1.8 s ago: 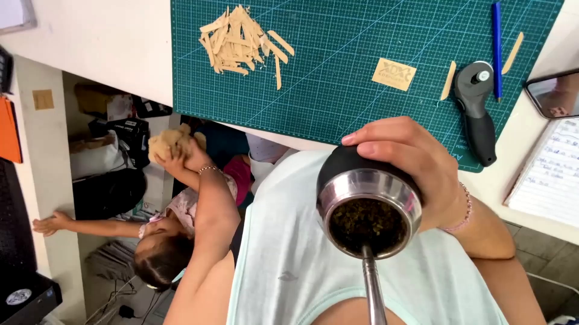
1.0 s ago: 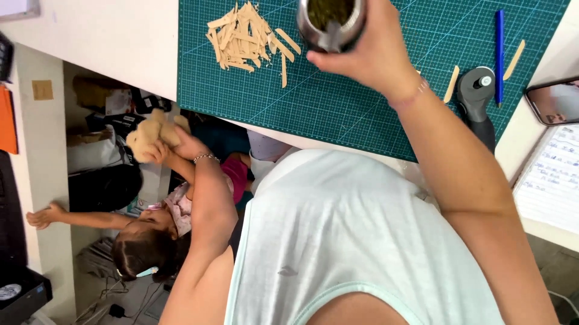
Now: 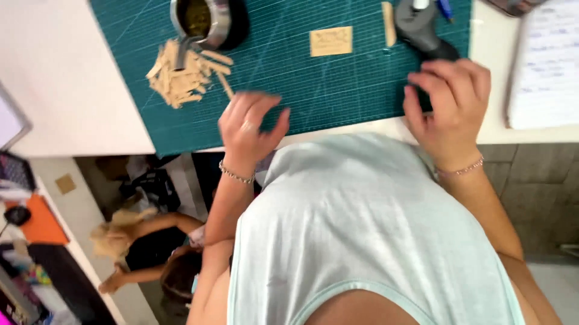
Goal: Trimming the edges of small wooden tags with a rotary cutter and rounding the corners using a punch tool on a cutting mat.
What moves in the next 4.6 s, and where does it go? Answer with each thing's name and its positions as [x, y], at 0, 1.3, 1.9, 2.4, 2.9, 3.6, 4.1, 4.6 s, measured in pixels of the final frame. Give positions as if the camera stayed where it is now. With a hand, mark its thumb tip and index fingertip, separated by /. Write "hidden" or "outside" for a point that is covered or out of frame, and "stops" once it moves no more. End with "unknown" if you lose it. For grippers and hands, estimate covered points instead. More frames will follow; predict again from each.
small engraved wooden tag: [331, 41] [304, 40] [307, 49] [301, 54] [295, 55] [296, 57] [301, 61] [305, 69]
white corner punch with blue button: hidden hidden [349, 22] [333, 29] [346, 23] [333, 35] [339, 28] [327, 37]
left hand: [283, 107]/[277, 100] [297, 51]/[289, 44] [305, 59]/[290, 50] [302, 65]/[289, 59] [292, 63]/[275, 48] [294, 58]/[270, 46] [304, 63]/[298, 53] [310, 65]/[310, 70]
right hand: [409, 83]/[413, 78] outside [356, 36]/outside [341, 57]/outside [354, 44]/outside [335, 60]/[355, 27] [352, 51]/[358, 1] [336, 60]/[345, 11]

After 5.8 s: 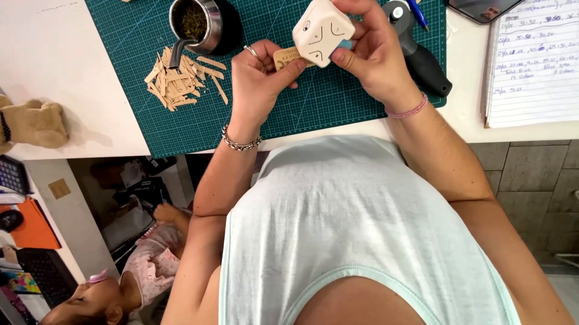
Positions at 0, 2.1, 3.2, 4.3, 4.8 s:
small engraved wooden tag: [292, 60] outside hidden outside hidden
small engraved wooden tag: hidden hidden outside [347, 79] [336, 71]
white corner punch with blue button: [323, 32] [294, 66] outside outside hidden
black rotary cutter: [417, 52] [417, 52] [431, 29] [415, 85] [378, 98]
left hand: [306, 63]/[290, 66] outside outside [342, 98]/[346, 57] [341, 83]/[328, 57]
right hand: [331, 50]/[338, 9] [302, 80]/[300, 44] [384, 53]/[388, 36] [410, 95]/[424, 75] [376, 114]/[389, 99]

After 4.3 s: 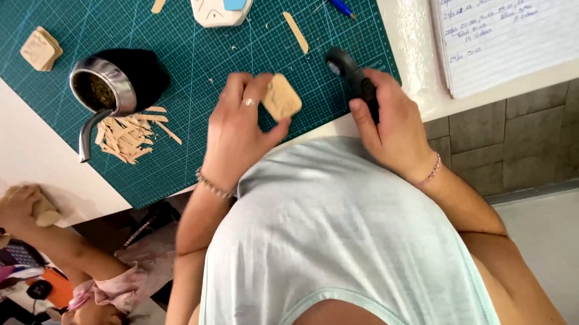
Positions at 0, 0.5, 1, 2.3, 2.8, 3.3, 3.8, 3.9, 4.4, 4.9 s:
small engraved wooden tag: [280, 97] [269, 90] [266, 91] [262, 91] [263, 85] [260, 81] [259, 80] [259, 79] [263, 81] [263, 91]
black rotary cutter: [356, 81] [328, 98] [327, 99] [330, 99] [337, 99] [339, 101] [335, 100] [334, 100] [320, 88] [328, 66]
left hand: [284, 116]/[269, 78] [280, 99]/[254, 79] [276, 100]/[251, 81] [274, 99]/[251, 89] [272, 95]/[255, 82] [268, 93]/[255, 78] [265, 89]/[256, 79] [266, 89]/[255, 78] [268, 92]/[257, 82] [273, 101]/[251, 82]
right hand: [350, 99]/[361, 70] [325, 122]/[338, 97] [319, 123]/[332, 100] [319, 124]/[339, 108] [324, 123]/[348, 111] [324, 122]/[347, 109] [321, 118]/[342, 107] [321, 117]/[342, 106] [307, 104]/[326, 96] [305, 95]/[334, 77]

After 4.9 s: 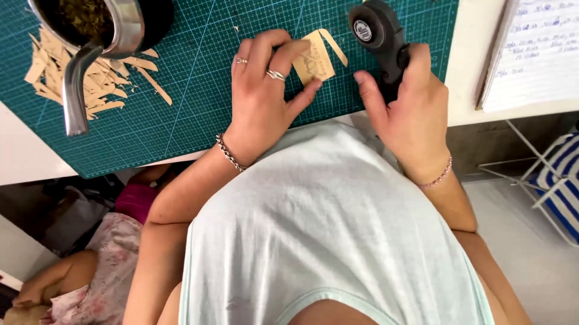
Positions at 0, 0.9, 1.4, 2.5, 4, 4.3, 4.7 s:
small engraved wooden tag: [312, 59] [307, 71] [308, 70] [306, 70] [305, 60] [311, 66] [315, 69]
black rotary cutter: [385, 45] [365, 82] [360, 85] [357, 84] [346, 61] [338, 45] [386, 75]
left hand: [317, 74]/[305, 45] [299, 88]/[305, 58] [315, 77]/[305, 54] [312, 77]/[303, 58] [309, 69]/[302, 52] [314, 76]/[309, 58] [293, 80]/[331, 61]
right hand: [360, 75]/[400, 63] [359, 107]/[376, 91] [354, 108]/[374, 93] [348, 108]/[372, 95] [340, 86]/[369, 82] [334, 73]/[358, 69] [379, 97]/[399, 82]

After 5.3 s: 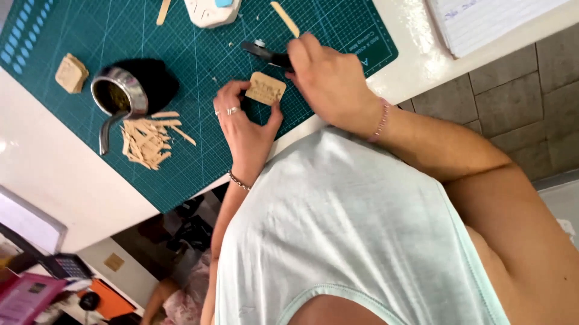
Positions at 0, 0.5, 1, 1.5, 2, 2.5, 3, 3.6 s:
small engraved wooden tag: [265, 88] [276, 75] [272, 75] [266, 81] [261, 81] [258, 83] [257, 81] [255, 80]
black rotary cutter: [276, 58] [273, 2] [321, 67] [317, 86] [317, 86] [320, 85] [325, 83] [312, 71]
thin wooden offcut strip: [280, 32] [281, 0] [288, 21] stops
left hand: [273, 99]/[249, 86] [279, 90]/[259, 69] [278, 90]/[257, 68] [276, 92]/[249, 79] [270, 97]/[244, 80] [269, 95]/[244, 84] [268, 93]/[242, 87] [263, 92]/[242, 84]
right hand: [292, 69]/[299, 56] [302, 8]/[300, 5] [323, 84]/[337, 67] [317, 106]/[335, 85] [316, 105]/[335, 84] [318, 107]/[340, 90] [327, 105]/[347, 94] [315, 93]/[332, 78]

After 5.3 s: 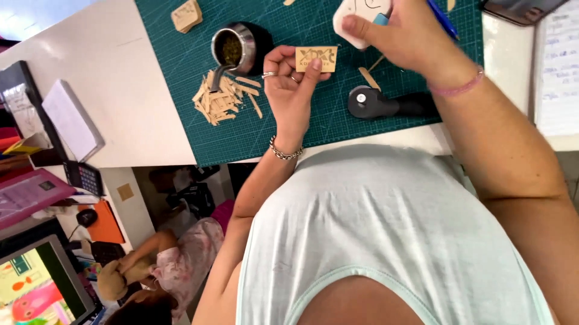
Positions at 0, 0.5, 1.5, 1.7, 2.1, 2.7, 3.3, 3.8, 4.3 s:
small engraved wooden tag: [316, 60] [321, 47] [316, 53] [322, 56] [304, 50] [310, 54] [305, 52] [301, 48] [311, 53]
white corner punch with blue button: [362, 18] [354, 25] [343, 23] [347, 23] [348, 22] [345, 31] [340, 31] [352, 19] [341, 28]
left hand: [315, 62]/[295, 50] [323, 49]/[300, 42] [318, 55]/[306, 51] [326, 58]/[312, 47] [300, 50]/[282, 51] [309, 57]/[288, 65] [305, 54]/[283, 65] [298, 52]/[282, 46] [311, 58]/[299, 56]
right hand: [343, 17]/[352, 26] [355, 46]/outside [349, 49]/outside [349, 48]/outside [360, 50]/outside [345, 58]/outside [349, 61]/[352, 2] [361, 46]/outside [350, 56]/[353, 2]

